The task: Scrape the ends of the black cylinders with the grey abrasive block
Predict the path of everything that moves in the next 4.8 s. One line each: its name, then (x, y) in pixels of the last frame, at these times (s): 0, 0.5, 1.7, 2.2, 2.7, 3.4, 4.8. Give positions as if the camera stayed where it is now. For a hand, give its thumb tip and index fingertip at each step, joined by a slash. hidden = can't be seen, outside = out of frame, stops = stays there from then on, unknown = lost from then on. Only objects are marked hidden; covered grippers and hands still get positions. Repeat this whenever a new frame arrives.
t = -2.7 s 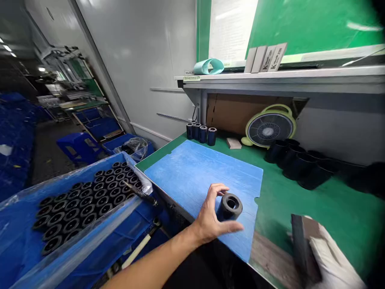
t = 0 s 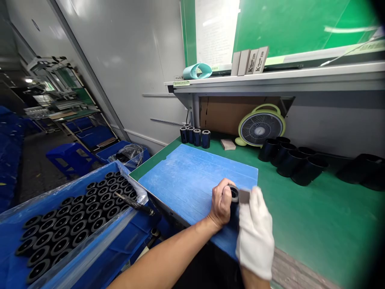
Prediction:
black hollow cylinder: (233, 201) (233, 198) (231, 204) (228, 201) (233, 193) (232, 186) (233, 196)
grey abrasive block: (244, 201) (246, 185) (242, 214) (254, 219) (267, 224) (235, 194) hidden
left hand: (229, 185)/(238, 192) (229, 185)/(238, 193) (225, 181)/(236, 192) (220, 175)/(230, 181) (231, 164)/(238, 176) (231, 165)/(238, 176) (231, 168)/(237, 180)
right hand: (243, 203)/(251, 186) (244, 203)/(252, 186) (247, 211)/(254, 192) unknown

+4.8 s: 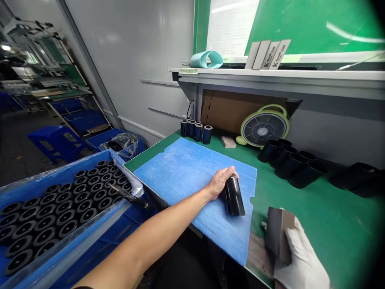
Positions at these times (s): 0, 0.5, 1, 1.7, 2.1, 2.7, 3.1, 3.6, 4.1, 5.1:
black hollow cylinder: (233, 196) (232, 226) (242, 226) (238, 219) (222, 214) (223, 219) (220, 212) (223, 217) (225, 213) (217, 214)
grey abrasive block: hidden (288, 245) (285, 239) (258, 217) (251, 218) (240, 220) (230, 190) (234, 214) (230, 211) (220, 205)
left hand: (235, 168)/(238, 180) (236, 240)/(230, 207) (241, 243)/(237, 213) (235, 235)/(236, 211) (221, 228)/(221, 206) (223, 229)/(224, 206) (223, 228)/(224, 203) (223, 229)/(225, 205) stops

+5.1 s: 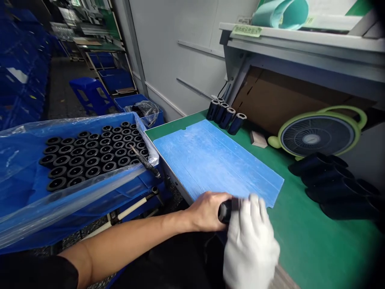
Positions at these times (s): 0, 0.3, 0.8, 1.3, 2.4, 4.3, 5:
black hollow cylinder: (229, 211) (237, 214) (238, 213) (242, 216) (235, 210) (233, 210) (245, 216)
grey abrasive block: (238, 206) (233, 223) (255, 229) (277, 235) (238, 213) (245, 202) (249, 209)
left hand: (234, 226)/(238, 207) (233, 226)/(239, 207) (233, 229)/(237, 204) (235, 230)/(244, 207) (236, 219)/(244, 207) (240, 226)/(242, 208) (239, 228)/(244, 206)

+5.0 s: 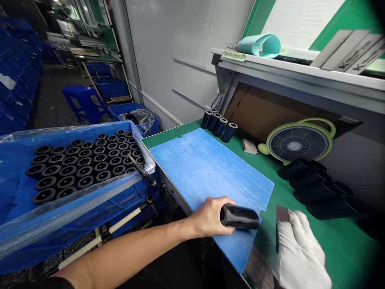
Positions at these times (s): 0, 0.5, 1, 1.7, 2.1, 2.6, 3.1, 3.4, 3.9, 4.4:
black hollow cylinder: (239, 218) (234, 214) (230, 212) (233, 220) (243, 216) (238, 216) (241, 218) (228, 217) (231, 214) (240, 221)
grey abrasive block: (242, 210) (245, 214) (242, 198) (239, 220) (248, 212) (259, 204) (258, 235) (241, 209) (246, 198) (244, 233)

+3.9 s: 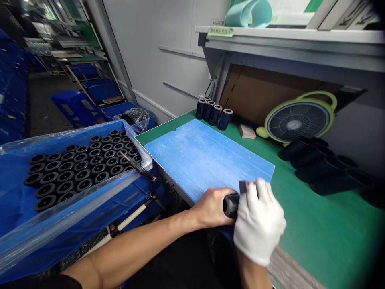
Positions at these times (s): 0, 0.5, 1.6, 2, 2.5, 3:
black hollow cylinder: (232, 206) (242, 212) (241, 207) (242, 210) stops
grey abrasive block: (245, 188) (245, 223) (264, 204) (245, 219) (261, 176) (246, 220)
right hand: (246, 208)/(244, 198) (242, 210)/(242, 201) (263, 212)/(261, 204) (246, 208)/(243, 198) (269, 193)/(262, 185) (248, 215)/(245, 203)

